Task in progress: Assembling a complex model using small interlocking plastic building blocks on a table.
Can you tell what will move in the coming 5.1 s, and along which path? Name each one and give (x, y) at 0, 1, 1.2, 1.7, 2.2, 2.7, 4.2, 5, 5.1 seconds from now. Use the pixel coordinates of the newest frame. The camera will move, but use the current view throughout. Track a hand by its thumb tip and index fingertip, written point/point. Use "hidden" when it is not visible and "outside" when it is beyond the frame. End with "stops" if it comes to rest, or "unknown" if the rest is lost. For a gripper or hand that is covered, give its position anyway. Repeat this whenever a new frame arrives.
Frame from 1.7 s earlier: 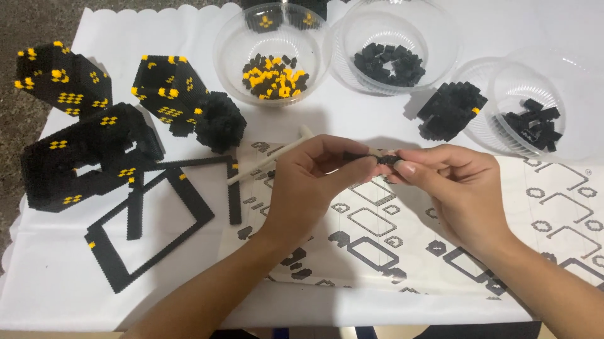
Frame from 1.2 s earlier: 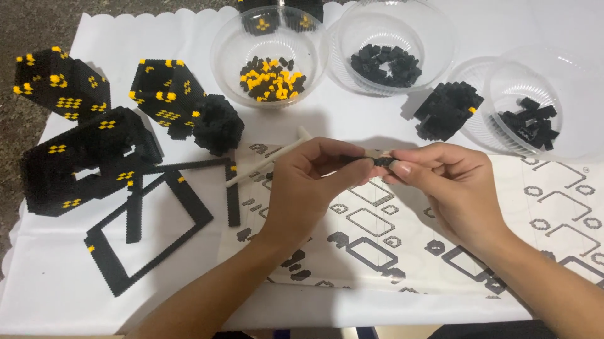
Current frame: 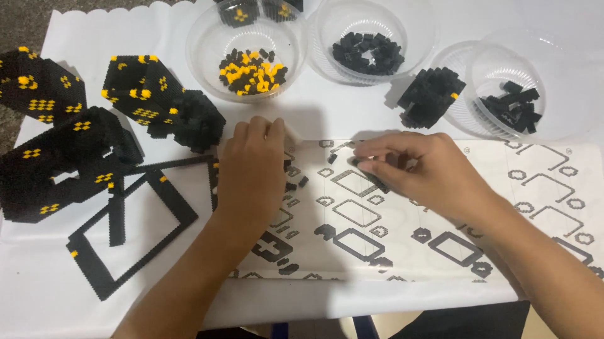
small white plastic mallet: (286, 139) (355, 157) (357, 157) (359, 163) (364, 155) (348, 144) (343, 135) (336, 128) (338, 128)
short black brick strip: (372, 178) (364, 172) (365, 170) (366, 170) (365, 169) (366, 165) (360, 175) (372, 184) (372, 184)
left hand: (263, 157)/(279, 141) (338, 169)/(339, 164) (337, 168)/(343, 153) (335, 172)/(346, 162) (342, 166)/(352, 151) (325, 156)/(334, 147) (323, 147)/(328, 136) (315, 143)/(321, 133) (316, 142)/(322, 133)
right hand: (364, 170)/(350, 154) (383, 178)/(381, 167) (383, 177)/(379, 162) (382, 177)/(376, 160) (380, 176)/(382, 166) (391, 167)/(368, 153) (370, 183)/(358, 176) (411, 159)/(379, 158) (397, 171)/(376, 163)

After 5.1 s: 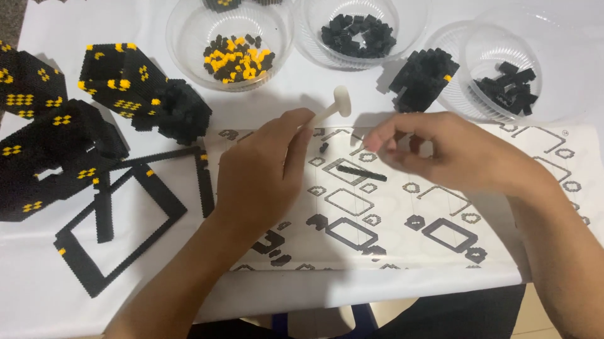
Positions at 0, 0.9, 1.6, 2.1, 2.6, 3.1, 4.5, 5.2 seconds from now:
small white plastic mallet: (321, 115) (361, 155) (355, 166) (351, 163) (330, 173) (333, 153) (269, 135) (290, 141)
short black brick strip: (362, 173) (359, 173) (359, 172) (353, 169) (358, 167) (358, 168) (348, 162) (348, 162)
left hand: (302, 131)/(308, 122) (341, 168)/(355, 147) (322, 177)/(348, 157) (327, 170)/(350, 153) (314, 174)/(337, 165) (312, 161)/(337, 144) (272, 137)/(281, 121) (271, 183)/(277, 173)
right hand: (388, 159)/(366, 152) (378, 177)/(369, 157) (378, 174)/(368, 152) (378, 173)/(364, 152) (378, 174)/(364, 153) (380, 173)/(363, 152) (374, 168)/(359, 150) (367, 172)/(356, 155)

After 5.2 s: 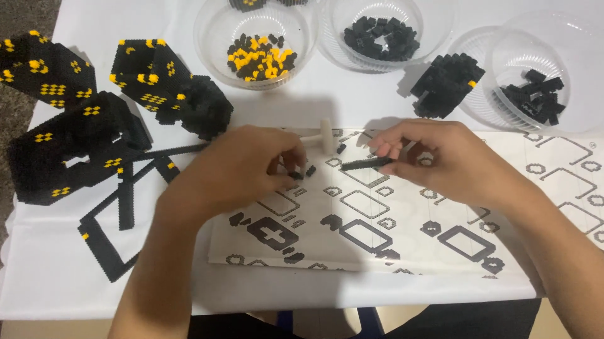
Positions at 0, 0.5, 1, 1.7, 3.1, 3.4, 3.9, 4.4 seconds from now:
short black brick strip: (366, 164) (362, 166) (366, 165) (371, 164) (341, 147) (339, 148) (338, 150) (348, 161)
tiny black brick: (295, 175) (317, 154) (371, 153) (392, 129) (371, 146) (370, 146) (372, 147) (370, 156)
left hand: (289, 181)/(296, 171) (307, 160)/(312, 155) (368, 158)/(365, 142) (380, 182)/(385, 141) (357, 153)/(354, 137) (358, 151)/(354, 138) (356, 153)/(352, 142) (360, 167)/(362, 146)
right hand: (385, 175)/(375, 157) (385, 170)/(372, 162) (377, 162)/(368, 156) (398, 132)/(391, 128) (387, 149)/(381, 140) (386, 150)/(383, 137) (385, 153)/(381, 141) (382, 164)/(370, 151)

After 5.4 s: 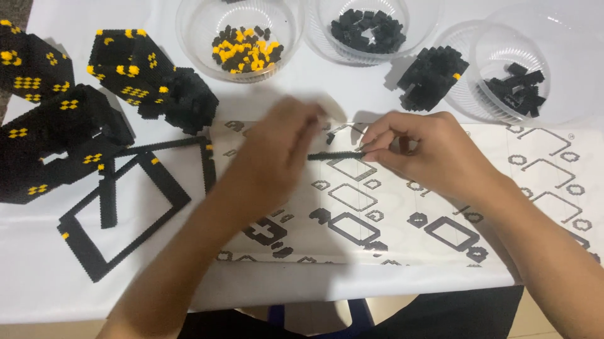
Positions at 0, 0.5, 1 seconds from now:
small white plastic mallet: (330, 125) (345, 143) (352, 136)
short black brick strip: (337, 155) (352, 155) (359, 156)
left hand: (320, 124)/(327, 123) (348, 143)/(364, 106) (336, 157)/(374, 124)
right hand: (368, 158)/(365, 149) (371, 157)/(380, 148) (371, 157)/(394, 148)

